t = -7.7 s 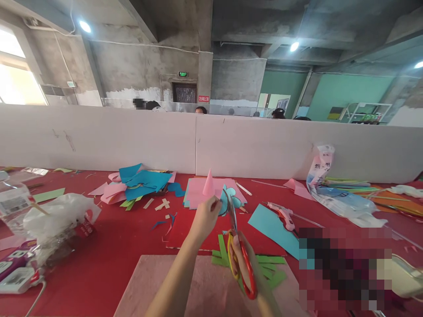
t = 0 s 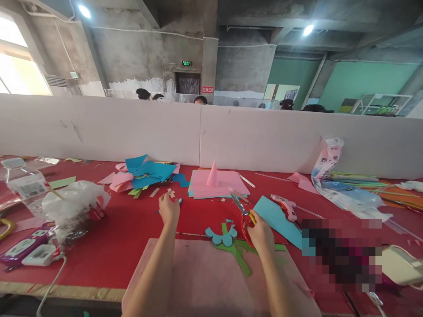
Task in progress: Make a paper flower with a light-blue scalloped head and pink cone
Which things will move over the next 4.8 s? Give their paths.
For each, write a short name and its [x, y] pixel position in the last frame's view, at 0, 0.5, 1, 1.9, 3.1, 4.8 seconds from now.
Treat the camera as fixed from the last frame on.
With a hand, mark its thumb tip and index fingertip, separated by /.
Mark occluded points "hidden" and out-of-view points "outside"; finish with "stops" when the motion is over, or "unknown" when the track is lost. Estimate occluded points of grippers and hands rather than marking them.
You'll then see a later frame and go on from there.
red and yellow scissors: [246, 217] [252, 215] [251, 215] [250, 217] [254, 214] [261, 221]
light-blue scalloped paper flower: [221, 237] [225, 237] [226, 237] [227, 238] [225, 237] [222, 204]
left hand: [176, 198]/[173, 192] [222, 233]/[223, 224] [222, 240]/[225, 233] [229, 229]/[232, 218] [228, 230]/[228, 227] [212, 203]/[214, 204]
right hand: [248, 222]/[251, 210] [252, 221]/[258, 211] [251, 219]/[262, 209] [260, 217]/[258, 218] [261, 219]/[261, 217] [240, 216]/[236, 210]

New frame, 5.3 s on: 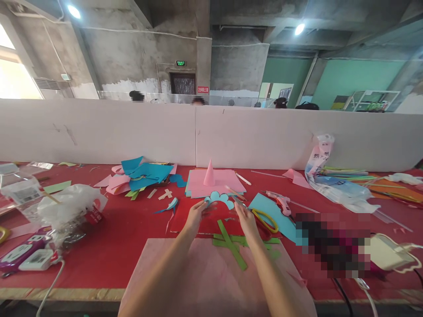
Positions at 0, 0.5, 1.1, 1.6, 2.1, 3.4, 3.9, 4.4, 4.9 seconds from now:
right hand: [236, 204]/[232, 205] [232, 204]/[232, 212] [226, 205]/[224, 208] [231, 204]/[228, 208] stops

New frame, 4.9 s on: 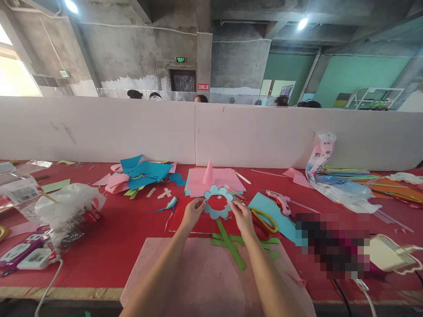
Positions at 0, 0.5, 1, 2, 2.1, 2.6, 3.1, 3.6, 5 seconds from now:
light-blue scalloped paper flower: [217, 202] [218, 203] [215, 226] [219, 219] [219, 218] [224, 208] [223, 202] [219, 201] [218, 196]
left hand: [207, 201]/[207, 202] [206, 200]/[208, 205] [213, 207]/[213, 210] [219, 210]/[219, 210] [219, 210]/[217, 209] [219, 212]/[218, 210] [218, 209]/[217, 211] [211, 204]/[211, 207] [208, 198]/[209, 203]
right hand: [232, 203]/[229, 203] [232, 203]/[230, 201] [225, 206]/[220, 203] [221, 208]/[218, 213] [221, 208]/[218, 211] [231, 202]/[228, 202] [235, 202]/[232, 199] [231, 204]/[228, 205] [259, 216]/[261, 214]

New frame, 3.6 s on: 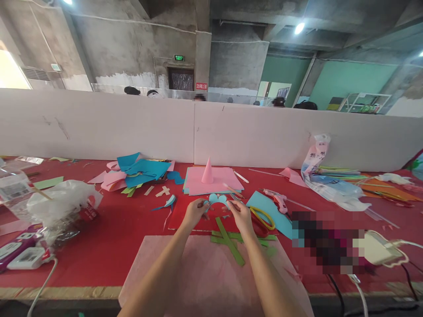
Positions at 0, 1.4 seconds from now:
red and yellow scissors: [254, 215] [252, 206]
right hand: [230, 202]/[227, 203] [256, 214]/[258, 212]

